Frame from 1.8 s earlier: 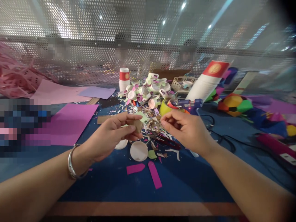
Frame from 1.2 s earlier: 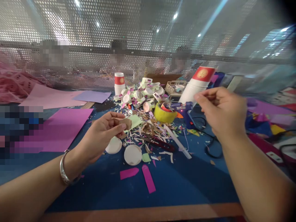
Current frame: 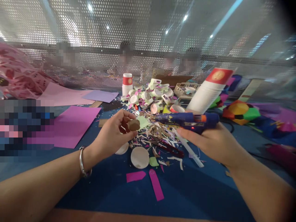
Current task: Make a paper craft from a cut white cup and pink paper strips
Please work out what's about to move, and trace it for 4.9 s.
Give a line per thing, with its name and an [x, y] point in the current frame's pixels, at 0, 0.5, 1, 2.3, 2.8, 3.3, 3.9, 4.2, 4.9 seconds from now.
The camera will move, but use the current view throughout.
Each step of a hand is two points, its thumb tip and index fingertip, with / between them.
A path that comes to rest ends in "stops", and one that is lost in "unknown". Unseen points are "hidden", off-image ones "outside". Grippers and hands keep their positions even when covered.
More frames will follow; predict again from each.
small brown cardboard disc: [134, 125] [137, 130] [138, 131] [137, 129] [137, 127] [138, 128] [135, 124] [136, 126] [137, 126]
blue hot glue gun: [194, 121] [182, 130] [181, 130] [181, 127] [205, 107] [201, 110] [194, 113] stops
cut white paper cup base: [140, 157] [140, 157] [140, 157] [140, 157] [140, 157] [140, 157] [140, 157] [146, 164] [134, 169]
left hand: [138, 132]/[135, 120] [140, 137]/[137, 128] [141, 138]/[137, 130] [142, 137]/[136, 127] [143, 133]/[137, 123] [143, 135]/[138, 123] [140, 131]/[136, 120] [142, 133]/[138, 122] [143, 134]/[137, 122]
right hand: [178, 127]/[175, 120] [172, 136]/[169, 134] [173, 136]/[168, 133] [173, 131]/[172, 130] [192, 114]/[199, 114] unknown

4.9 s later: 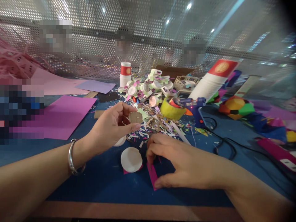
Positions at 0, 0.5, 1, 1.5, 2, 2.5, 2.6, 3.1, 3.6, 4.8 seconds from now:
small brown cardboard disc: [136, 118] [136, 119] [137, 124] [143, 136] [144, 139] [147, 139] [147, 139] [147, 140] [147, 137] [145, 137]
long rounded pink paper strip: [153, 176] [156, 176] [160, 144] [156, 134] [157, 134] [158, 134] [158, 134] [155, 132] [156, 128] [151, 124]
left hand: [142, 125]/[136, 113] [142, 126]/[136, 114] [142, 132]/[136, 122] [146, 145]/[142, 133] [149, 150]/[143, 136] [151, 137]/[146, 134] [150, 138]/[145, 134] [149, 137]/[150, 125] [150, 135]/[146, 126] [149, 130]/[146, 132]
right hand: [154, 190]/[151, 166] [157, 189]/[154, 169] [154, 151]/[156, 144] [150, 136]/[158, 132] [149, 137]/[159, 133] [149, 137]/[158, 133] [149, 137]/[157, 133] [160, 119]/[162, 121] [148, 132]/[150, 130] [149, 129]/[151, 134]

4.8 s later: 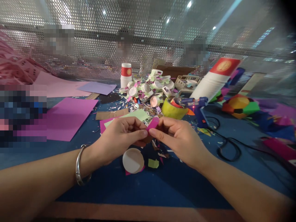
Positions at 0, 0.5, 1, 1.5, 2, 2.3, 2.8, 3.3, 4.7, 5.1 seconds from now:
small brown cardboard disc: [147, 138] [147, 139] [146, 133] [144, 129] [147, 132] [146, 126] [148, 130] [142, 136] hidden [141, 136]
long rounded pink paper strip: [152, 125] [152, 125] [150, 120] [146, 117] [147, 119] [144, 116] [147, 120] [139, 126] [149, 129] [141, 120]
left hand: [150, 131]/[147, 133] [150, 130]/[147, 135] [149, 124]/[146, 130] [145, 122]/[143, 124] [154, 136]/[148, 124] [152, 136]/[150, 121] [149, 139]/[152, 125] [147, 142]/[141, 146] [150, 138]/[143, 151] [148, 130]/[143, 137]
right hand: [150, 130]/[153, 135] [150, 131]/[152, 136] [151, 128]/[153, 133] [150, 129]/[152, 131] [148, 132]/[150, 132] [151, 129]/[152, 128] [152, 130]/[152, 126] [148, 134]/[148, 131] [148, 138]/[154, 140] [148, 136]/[151, 136]

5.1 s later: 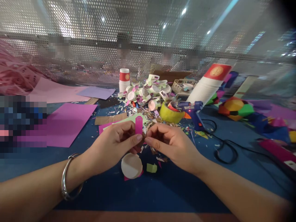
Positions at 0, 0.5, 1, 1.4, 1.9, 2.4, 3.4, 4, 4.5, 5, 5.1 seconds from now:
small brown cardboard disc: [139, 141] [141, 132] [141, 128] [134, 124] [133, 120] [134, 122] [136, 125] [137, 127] [137, 127] [137, 127] [135, 123]
blue hot glue gun: [193, 110] [193, 110] [193, 110] [193, 110] [195, 110] [199, 103] [186, 127] hidden hidden [184, 124] [191, 117]
long rounded pink paper strip: [139, 126] [138, 124] [136, 123] [128, 118] [121, 119] [120, 120] [124, 123] [124, 125] [124, 125] [124, 126] [122, 122]
left hand: [145, 135]/[141, 142] [144, 129]/[143, 126] [148, 130]/[145, 128] [142, 126]/[141, 122] [137, 127]/[135, 114] [139, 129]/[136, 115] [140, 132]/[140, 119] [141, 133]/[140, 120] [140, 133]/[140, 121] [140, 133]/[140, 120] [139, 130]/[137, 117]
right hand: [146, 141]/[149, 141] [145, 135]/[146, 135] [143, 137]/[146, 135] [186, 105]/[187, 105] [187, 107]/[195, 101] [188, 111]/[194, 112] [169, 133]/[169, 129] unknown

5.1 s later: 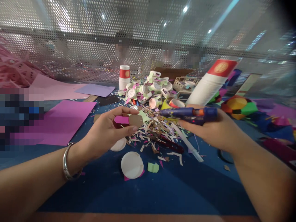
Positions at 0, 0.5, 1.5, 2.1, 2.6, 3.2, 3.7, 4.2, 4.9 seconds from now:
small brown cardboard disc: [136, 121] [135, 121] [134, 119] [120, 104] [123, 107] [128, 112] stops
blue hot glue gun: [194, 115] [207, 102] [196, 104] [194, 109] stops
long rounded pink paper strip: [122, 120] [121, 120] [120, 118] [106, 106] [110, 109] [115, 113] stops
short pointed pink paper strip: [134, 177] [134, 177] [134, 177] [134, 177] [134, 177] [134, 177] [134, 177] [134, 177] [129, 164]
cut white paper cup base: [132, 165] [132, 165] [132, 165] [132, 165] [129, 152] [131, 156] [120, 163] [132, 149] [111, 156]
left hand: [140, 128]/[138, 114] [140, 128]/[137, 115] [138, 125]/[136, 112] [126, 111]/[122, 99] [127, 114]/[125, 102] [132, 119]/[130, 106] stops
right hand: [178, 121]/[177, 112] [191, 110]/[199, 107] [188, 109]/[194, 103] [173, 114]/[174, 113] [136, 155]/[135, 144] [137, 168]/[137, 166] [134, 171]/[129, 163] [144, 151]/[143, 147] [134, 169]/[129, 165]

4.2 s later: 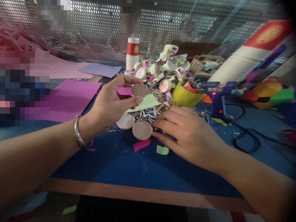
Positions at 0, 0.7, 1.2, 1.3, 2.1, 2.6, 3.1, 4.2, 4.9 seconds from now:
small brown cardboard disc: [139, 91] [140, 91] [142, 93] [140, 92] [144, 98] [144, 98] [144, 98] [149, 110] [151, 112]
long rounded pink paper strip: [124, 91] [125, 92] [127, 94] [126, 94] [129, 98] [129, 98] [129, 98] [135, 107] [137, 111]
short pointed pink paper strip: [142, 145] [139, 145] [143, 144] [144, 143] [148, 150] [147, 153] [147, 153] [158, 110] [157, 114]
cut white paper cup base: [142, 130] [121, 136] stops
left hand: [144, 98]/[143, 85] [143, 99]/[143, 84] [144, 99]/[144, 87] [143, 99]/[143, 87] [146, 103]/[146, 92] [145, 104]/[146, 92] [146, 105]/[146, 93] [151, 115]/[156, 104] [153, 119]/[158, 107]
right hand: [156, 133]/[153, 130] [145, 150]/[139, 145] [142, 145]/[143, 143] [142, 146]/[144, 144] [147, 158]/[146, 150] [146, 157]/[143, 155] [146, 155]/[147, 154] [162, 108]/[164, 112] [158, 114]/[162, 115]

